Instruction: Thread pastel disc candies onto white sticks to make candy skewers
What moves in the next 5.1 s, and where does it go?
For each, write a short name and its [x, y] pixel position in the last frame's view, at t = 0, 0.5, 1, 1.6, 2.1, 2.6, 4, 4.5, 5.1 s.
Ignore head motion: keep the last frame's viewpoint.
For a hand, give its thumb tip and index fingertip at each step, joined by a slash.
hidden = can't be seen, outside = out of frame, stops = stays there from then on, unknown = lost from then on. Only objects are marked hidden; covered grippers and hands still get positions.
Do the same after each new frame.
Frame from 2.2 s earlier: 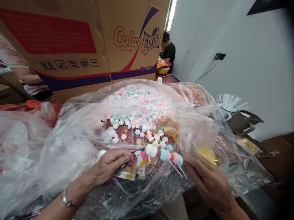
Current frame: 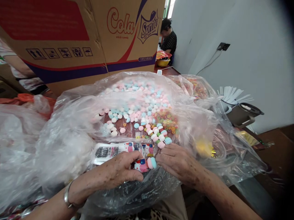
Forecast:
pastel candy skewer: [142, 165] [136, 176] [135, 173] [135, 175] [134, 183] [130, 187] hidden hidden [149, 191]
printed clear candy wrapper: [139, 166] [134, 179] [135, 173] [135, 176] [132, 185] [129, 188] hidden hidden [148, 193]
left hand: [143, 178]/[141, 170] [151, 161]/[147, 170] [146, 147]/[144, 159] [147, 155]/[143, 159] [147, 166]/[154, 178] [154, 170]/[145, 182] unknown
right hand: [158, 160]/[160, 167] [161, 151]/[160, 155] [151, 149]/[149, 144] [146, 158]/[148, 158] [152, 160]/[149, 167] [156, 181]/[144, 167] [202, 145]/[201, 146] [210, 141]/[205, 140] [206, 147]/[199, 142]

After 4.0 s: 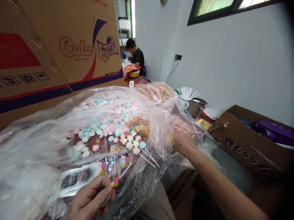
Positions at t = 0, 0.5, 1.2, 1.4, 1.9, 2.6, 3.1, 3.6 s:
pastel candy skewer: hidden hidden [111, 202] [113, 202] [114, 190] [111, 190] [109, 191] [101, 200]
printed clear candy wrapper: hidden hidden [110, 204] [112, 205] [113, 192] [109, 194] [106, 195] [97, 202]
gold twist tie: hidden hidden hidden [125, 173] [115, 169] [121, 165] [123, 165] hidden
right hand: [172, 140]/[172, 141] [176, 135]/[173, 136] [163, 142]/[158, 139] [130, 164]/[128, 172] [125, 169]/[126, 177] [129, 173]/[129, 172] [127, 170]/[125, 168] [123, 186]/[126, 185]

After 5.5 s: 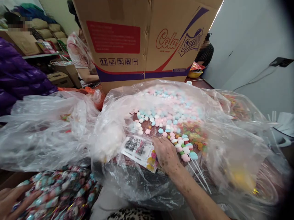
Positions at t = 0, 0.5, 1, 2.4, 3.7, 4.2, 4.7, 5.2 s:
pastel candy skewer: [188, 147] [188, 147] [188, 147] [188, 147] [188, 147] [188, 147] [188, 145] [184, 158]
printed clear candy wrapper: [139, 152] [147, 155] [160, 164] [161, 166] [161, 170] [164, 170] [160, 163] [153, 159]
right hand: [156, 143]/[152, 146] [161, 158]/[155, 162] [179, 160]/[178, 171] [175, 161]/[174, 166] [173, 169]/[175, 172] [180, 167]/[183, 177] [205, 164]/[202, 166] [222, 178]/[213, 173]

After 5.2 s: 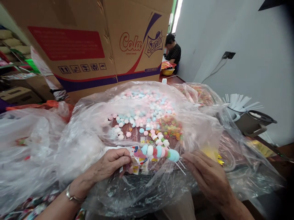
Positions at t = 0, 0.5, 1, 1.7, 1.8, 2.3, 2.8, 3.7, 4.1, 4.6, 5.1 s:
pastel candy skewer: [160, 152] [156, 161] [150, 168] [150, 171] [150, 172] [147, 174] [145, 175] [143, 178] [141, 183] [138, 179] [143, 172]
printed clear candy wrapper: [131, 161] [132, 165] [131, 171] [130, 182] [130, 182] [132, 182] [138, 178] [141, 179] [138, 187] [138, 179] [143, 172]
right hand: [189, 161]/[182, 159] [186, 165]/[177, 163] [175, 166]/[169, 167] [174, 169]/[169, 174] [174, 169]/[169, 174] [166, 171]/[165, 177] [167, 166]/[166, 171] [156, 169]/[160, 174] [155, 167]/[162, 173] [160, 153]/[160, 159] [148, 159]/[154, 164]

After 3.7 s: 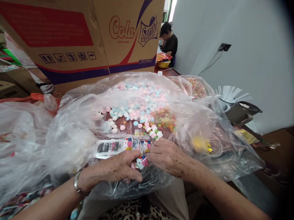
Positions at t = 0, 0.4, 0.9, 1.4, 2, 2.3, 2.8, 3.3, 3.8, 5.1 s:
pastel candy skewer: [136, 167] [133, 172] [130, 168] [135, 161] [127, 181] [127, 177] [137, 182] [138, 161] [140, 165] [142, 170]
printed clear candy wrapper: [133, 169] [130, 176] [130, 168] [135, 161] [125, 184] [125, 179] [136, 182] [138, 161] [140, 165] [142, 172]
left hand: [145, 180]/[142, 170] [150, 174]/[147, 168] [144, 145]/[140, 155] [142, 140]/[141, 148] [143, 160]/[147, 171] [147, 162]/[142, 172] [157, 173]/[149, 183] [149, 159]/[146, 167] [150, 157]/[145, 166] [154, 148]/[148, 151]
right hand: [148, 159]/[153, 163] [147, 156]/[154, 162] [152, 143]/[152, 149] [141, 149]/[146, 154] [145, 159]/[143, 164] [151, 153]/[147, 159] [154, 173]/[152, 169] [210, 136]/[204, 137] [203, 140]/[202, 141] [154, 151]/[152, 159]

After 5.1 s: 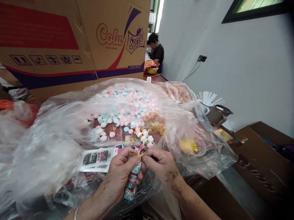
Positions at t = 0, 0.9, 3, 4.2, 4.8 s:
printed clear candy wrapper: hidden hidden [103, 160] [121, 168] [119, 168]
left hand: [144, 155]/[138, 158] [141, 168]/[144, 171] [78, 203]/[81, 189] [120, 167]/[113, 180] [119, 162]/[121, 174]
right hand: [144, 157]/[143, 167] [144, 166]/[142, 167] [119, 142]/[116, 146] [128, 161]/[129, 168] [145, 153]/[143, 155]

